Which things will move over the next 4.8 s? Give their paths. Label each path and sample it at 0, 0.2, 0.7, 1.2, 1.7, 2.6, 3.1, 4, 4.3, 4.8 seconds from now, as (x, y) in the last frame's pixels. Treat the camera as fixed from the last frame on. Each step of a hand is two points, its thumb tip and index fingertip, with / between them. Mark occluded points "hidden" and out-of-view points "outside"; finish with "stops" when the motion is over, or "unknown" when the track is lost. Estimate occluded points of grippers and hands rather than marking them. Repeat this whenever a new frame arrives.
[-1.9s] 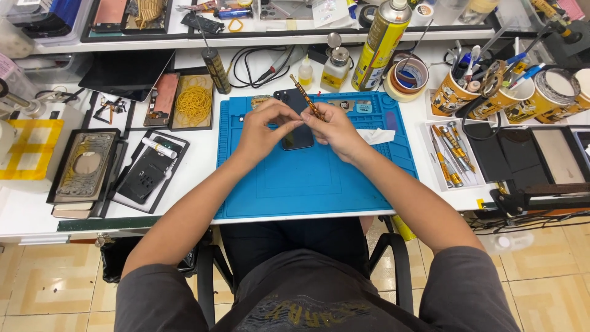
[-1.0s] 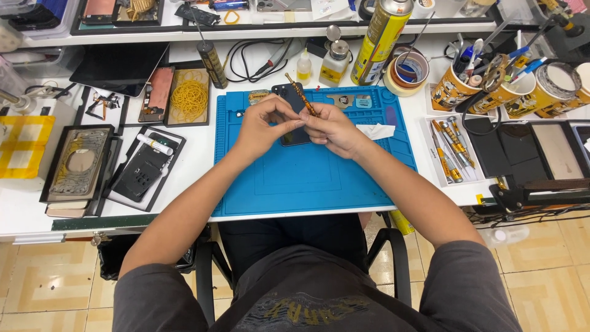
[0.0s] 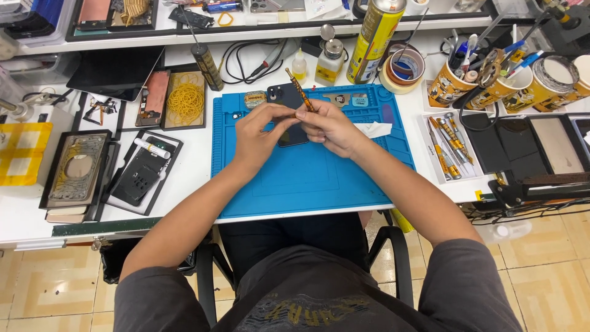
gold-handled precision knife: (303, 96) (305, 95) (306, 95) (302, 96) (302, 100) (304, 96) (305, 97) (314, 94) (294, 123) (298, 119)
left hand: (294, 117)/(293, 111) (290, 114)/(293, 110) (290, 112)/(294, 108) (279, 104)/(284, 103) (285, 112)/(284, 111) (288, 116)/(285, 115) (291, 117)/(289, 116) (260, 106)/(263, 106) (243, 296)/(241, 291) (188, 247)/(189, 238)
right hand: (297, 114)/(297, 118) (297, 113)/(297, 115) (297, 111)/(295, 112) (300, 107)/(292, 114) (301, 108)/(290, 114) (305, 103)/(294, 112) (305, 105)/(295, 115) (309, 97)/(301, 107) (298, 125)/(301, 133) (300, 123)/(301, 129)

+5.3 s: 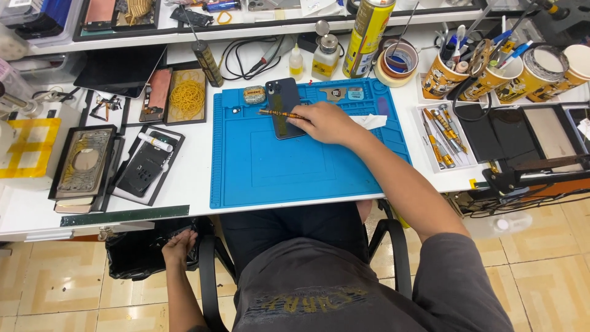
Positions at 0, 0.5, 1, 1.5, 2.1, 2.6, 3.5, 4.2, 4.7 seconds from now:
gold-handled precision knife: (289, 114) (289, 117) (288, 118) (300, 95) (316, 102) (317, 107) (310, 99) stops
left hand: (187, 234)/(188, 231) (181, 239)/(179, 237) (191, 242)/(185, 238) (153, 245)/(154, 240) (143, 238)/(136, 240) (147, 242)/(151, 248) (377, 182)/(363, 182) (350, 175)/(341, 175) (295, 210)/(291, 208)
right hand: (291, 118)/(295, 123) (290, 124)/(294, 124) (290, 125)/(294, 125) (301, 102)/(304, 100) (317, 108)/(312, 92) (319, 117)/(312, 93) (260, 140)/(253, 138) (135, 271)/(145, 259) (143, 262)/(146, 257)

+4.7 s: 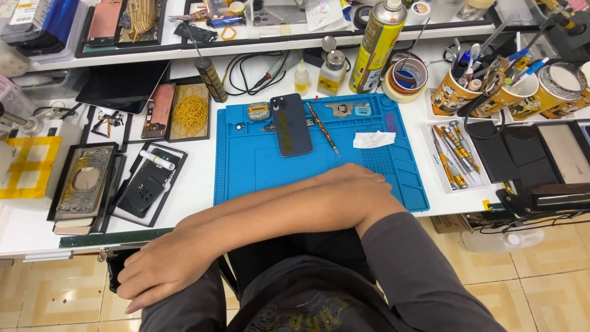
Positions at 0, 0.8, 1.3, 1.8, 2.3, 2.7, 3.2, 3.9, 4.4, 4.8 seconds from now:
dark blue smartphone with yellow tape: (291, 124) (291, 124) (291, 124) (291, 124) (291, 124) (291, 127) (294, 127) (275, 99) (274, 112) (272, 110)
gold-handled precision knife: (322, 127) (322, 127) (322, 127) (322, 127) (322, 127) (322, 127) (322, 127) (324, 135) (344, 101) (352, 103)
left hand: (299, 232)/(296, 228) (300, 242)/(298, 237) (371, 207)/(365, 202) (381, 206)/(376, 200) (283, 120)/(271, 139) (289, 142)/(273, 147) (298, 145)/(286, 146) (270, 106)/(274, 101) (259, 95)/(260, 99) (248, 94)/(251, 100)
right hand: (138, 307)/(142, 299) (136, 319)/(146, 297) (140, 314)/(146, 288) (230, 146)/(235, 137) (310, 133)/(315, 122) (306, 129)/(310, 127) (308, 131)/(311, 128) (326, 137)/(323, 118) (338, 104)/(344, 94) (346, 87)/(334, 71)

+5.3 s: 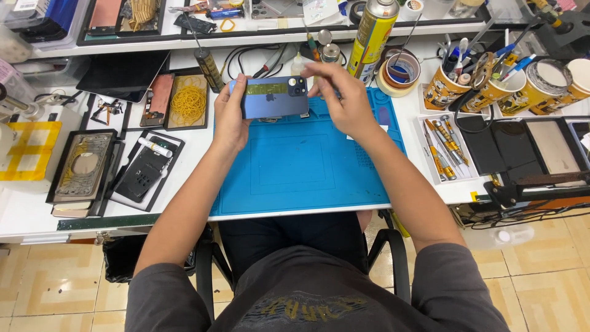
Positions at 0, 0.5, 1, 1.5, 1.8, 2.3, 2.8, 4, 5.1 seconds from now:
dark blue smartphone with yellow tape: (268, 98) (293, 85) (287, 107) (284, 107) (285, 107) (284, 107) (285, 107) stops
gold-handled precision knife: (317, 59) (346, 67) (319, 88) (305, 94) (304, 93) (300, 101) hidden hidden hidden
left hand: (242, 76)/(249, 81) (273, 96)/(268, 68) (284, 106)/(281, 91) (279, 105)/(273, 83) (283, 109)/(277, 80) (283, 107)/(277, 80) (283, 108)/(276, 81) (288, 113)/(285, 87) (282, 115)/(274, 96)
right hand: (320, 79)/(307, 65) (323, 67)/(338, 74) (306, 84)/(313, 83) (309, 104)/(290, 94) (308, 101)/(288, 96) (305, 101)/(284, 91) (304, 106)/(283, 96) (307, 104)/(287, 95) (307, 101)/(287, 92)

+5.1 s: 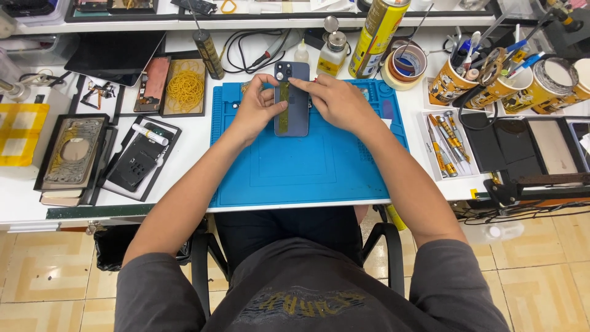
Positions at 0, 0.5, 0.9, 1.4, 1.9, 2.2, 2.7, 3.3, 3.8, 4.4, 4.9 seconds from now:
left hand: (286, 106)/(278, 85) (286, 103)/(276, 78) (288, 104)/(278, 80) (288, 105)/(279, 79) (295, 107)/(291, 74) (294, 107)/(291, 74) (287, 100)/(287, 74) (281, 84)/(288, 85) (279, 85)/(286, 89) (286, 101)/(280, 85) (288, 101)/(279, 85)
right hand: (313, 92)/(293, 82) (310, 93)/(292, 79) (312, 94)/(291, 84) (313, 90)/(290, 80) (310, 91)/(288, 81) (313, 93)/(290, 81) (307, 95)/(294, 62) (305, 95)/(288, 67) (309, 91)/(293, 66) (311, 90)/(300, 87) (310, 90)/(299, 87)

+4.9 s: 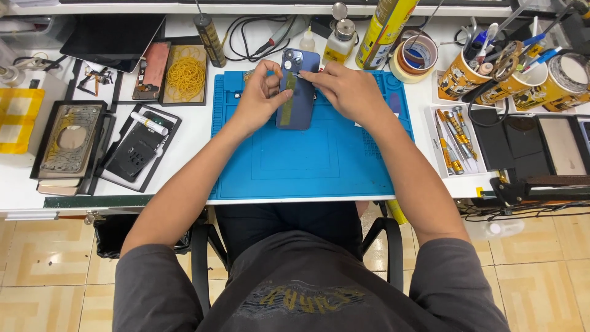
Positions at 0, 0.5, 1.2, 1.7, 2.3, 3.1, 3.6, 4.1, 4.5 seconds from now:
left hand: (294, 93)/(285, 75) (296, 91)/(283, 78) (296, 91)/(283, 78) (296, 96)/(288, 71) (295, 93)/(297, 66) stops
right hand: (317, 81)/(306, 78) (314, 87)/(298, 66) (322, 87)/(298, 71) (322, 88)/(300, 80) (317, 83)/(296, 68) (321, 90)/(298, 76) (322, 88)/(301, 61) (321, 92)/(298, 79) (323, 75)/(302, 64)

